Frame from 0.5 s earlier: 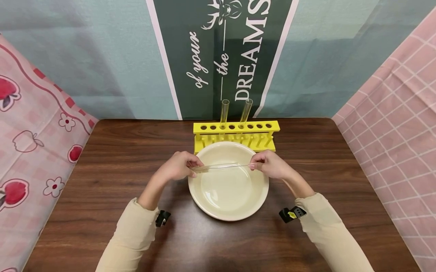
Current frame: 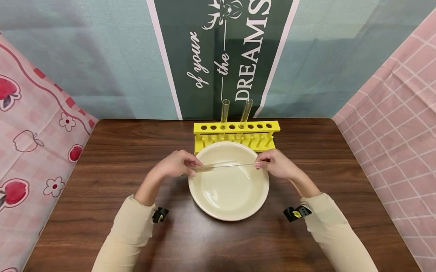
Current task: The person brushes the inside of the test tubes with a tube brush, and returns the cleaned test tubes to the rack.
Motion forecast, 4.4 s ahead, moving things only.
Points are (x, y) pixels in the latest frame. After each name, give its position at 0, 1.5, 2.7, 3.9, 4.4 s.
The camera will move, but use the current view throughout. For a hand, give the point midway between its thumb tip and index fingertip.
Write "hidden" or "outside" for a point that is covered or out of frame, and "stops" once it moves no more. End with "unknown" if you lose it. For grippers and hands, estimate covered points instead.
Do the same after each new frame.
clear glass test tube: (201, 167) (191, 166) (185, 168) (175, 171) (172, 172)
wire tube brush with tan bristles: (221, 166) (228, 163) (235, 163) (246, 165) (248, 167)
left hand: (201, 173) (193, 171) (185, 172) (173, 175) (172, 177)
right hand: (261, 168) (269, 167) (279, 167) (292, 171) (292, 171)

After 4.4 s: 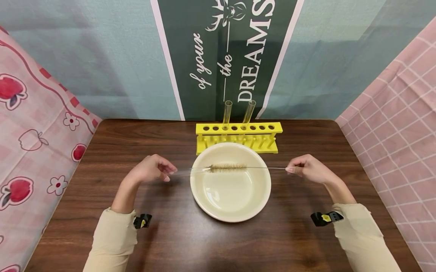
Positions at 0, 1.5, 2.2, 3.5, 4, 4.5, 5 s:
clear glass test tube: (174, 172) (188, 165) (194, 165) (208, 165) (207, 166) (205, 166) (203, 167)
wire tube brush with tan bristles: (250, 168) (234, 163) (227, 163) (216, 164) (218, 166) (220, 165) (221, 166)
left hand: (174, 177) (187, 170) (194, 168) (202, 167) (205, 171) stops
right hand: (294, 173) (277, 169) (268, 168) (254, 168) (256, 167) (258, 168) (261, 168)

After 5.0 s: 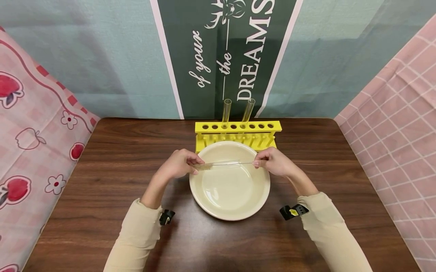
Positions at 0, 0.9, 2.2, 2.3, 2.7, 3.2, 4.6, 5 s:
clear glass test tube: (202, 165) (195, 166) (178, 171) (176, 172) (164, 170) (165, 156) (197, 109) (202, 99)
wire tube brush with tan bristles: (221, 165) (227, 165) (243, 167) (244, 168) (252, 171) stops
left hand: (203, 170) (197, 172) (176, 177) (175, 177) (161, 174) (163, 162) (201, 114) (206, 108)
right hand: (261, 167) (268, 168) (287, 172) (288, 172) (297, 172) (298, 172) stops

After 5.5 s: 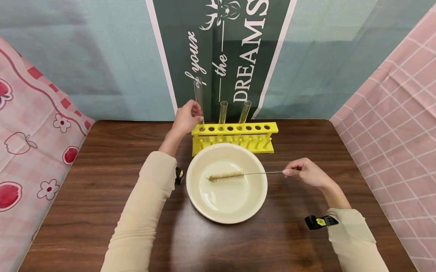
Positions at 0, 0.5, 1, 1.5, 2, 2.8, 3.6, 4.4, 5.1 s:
clear glass test tube: (200, 107) (201, 116) (201, 120) (201, 122) (200, 118) stops
left hand: (204, 113) (205, 122) (205, 126) (205, 127) (202, 126) (215, 133) (224, 124) stops

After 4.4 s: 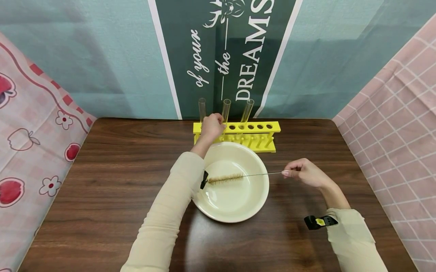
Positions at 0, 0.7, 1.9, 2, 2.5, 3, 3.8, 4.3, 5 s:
wire tube brush with tan bristles: (247, 175) (247, 175) (246, 175) (246, 175) (246, 174) (246, 173) (246, 172) (245, 170) (248, 166)
clear glass test tube: (225, 120) (223, 119) (214, 110) (209, 113) (184, 129) (176, 150) (170, 165) (169, 166) (170, 169)
left hand: (229, 123) (228, 122) (217, 117) (212, 120) (186, 135) (178, 154) (172, 167) (172, 168) (172, 171)

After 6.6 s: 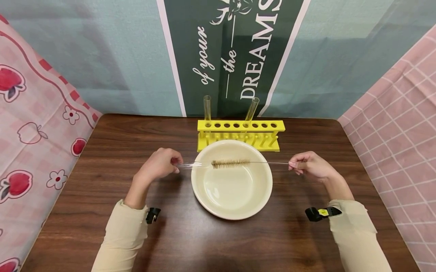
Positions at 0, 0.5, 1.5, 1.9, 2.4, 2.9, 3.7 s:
wire tube brush with tan bristles: (253, 162) (252, 163) (249, 165) (248, 163) (247, 162) (245, 160) (244, 160)
clear glass test tube: (178, 165) (178, 166) (185, 168) (186, 166) (188, 165) (191, 163) (192, 164)
left hand: (182, 169) (183, 170) (188, 171) (191, 170) (192, 169) (195, 168) (197, 168)
right hand: (296, 168) (295, 170) (291, 170) (291, 169) (290, 168) (289, 166) (287, 165)

